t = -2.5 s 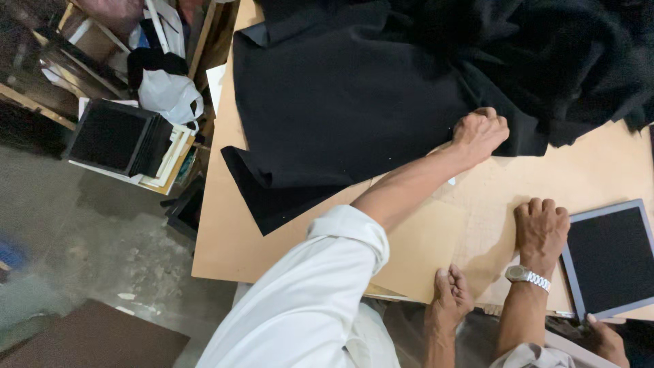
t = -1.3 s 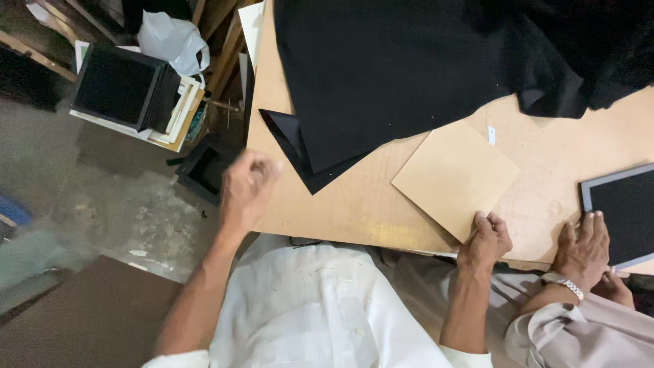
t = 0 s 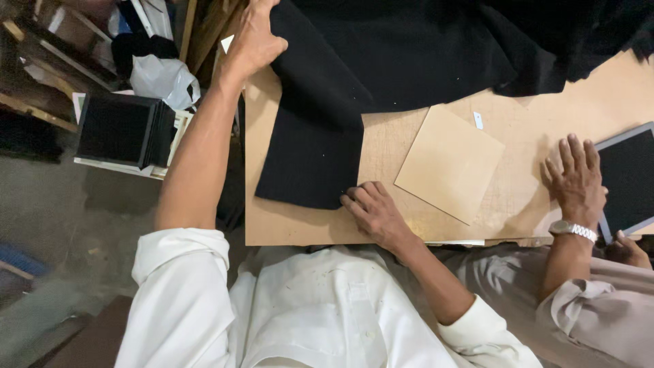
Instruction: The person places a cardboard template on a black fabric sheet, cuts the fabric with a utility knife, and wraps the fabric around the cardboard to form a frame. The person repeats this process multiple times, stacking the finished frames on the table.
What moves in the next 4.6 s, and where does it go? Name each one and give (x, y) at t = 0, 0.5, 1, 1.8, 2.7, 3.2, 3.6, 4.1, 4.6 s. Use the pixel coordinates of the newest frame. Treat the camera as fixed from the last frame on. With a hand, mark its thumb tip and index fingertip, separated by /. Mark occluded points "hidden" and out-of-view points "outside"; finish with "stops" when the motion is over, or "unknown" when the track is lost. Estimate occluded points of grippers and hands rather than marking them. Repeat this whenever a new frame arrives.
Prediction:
black fabric sheet: (409, 53) (400, 68) (390, 109) stops
square tan cardboard template: (450, 164) (450, 164) (450, 164) (454, 163) (329, 187) (328, 188) (327, 190) (323, 193) (320, 193)
right hand: (356, 219)/(341, 198) (374, 249)/(363, 229) (474, 190)/(497, 183) (463, 211)/(488, 203) (383, 213)/(379, 188) (379, 214)/(376, 191) (379, 215)/(377, 193) (393, 202)/(396, 183) (478, 120)/(484, 118)

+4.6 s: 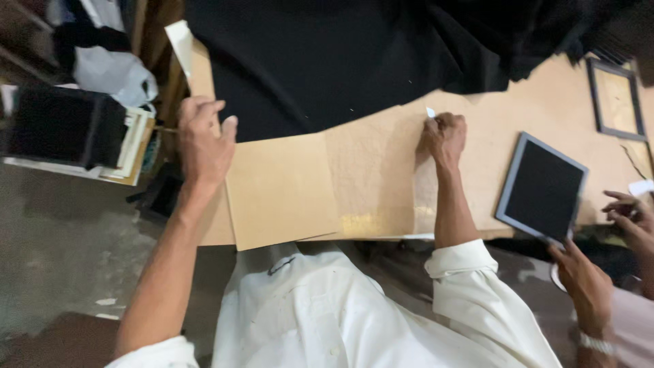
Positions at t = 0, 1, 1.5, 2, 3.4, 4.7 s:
small metal knife blade: (431, 113) (358, 149) (366, 152) (374, 155) (236, 128) hidden
right hand: (432, 118)/(437, 117) (359, 158)/(362, 148) (369, 181)/(355, 159) (378, 160)/(379, 156) (245, 130)/(243, 126) (249, 140)/(247, 137)

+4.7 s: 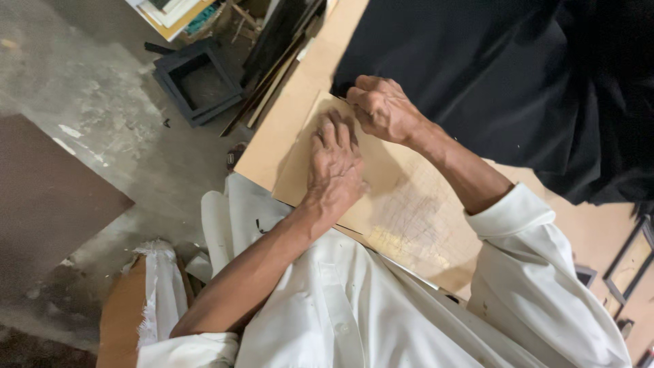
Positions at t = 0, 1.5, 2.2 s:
square tan cardboard template: (342, 166) (351, 181) (449, 200)
left hand: (364, 184)/(343, 117) (330, 157)/(302, 139) (318, 165)/(307, 158)
right hand: (356, 107)/(357, 105) (398, 172)/(420, 163) (498, 231)/(501, 217)

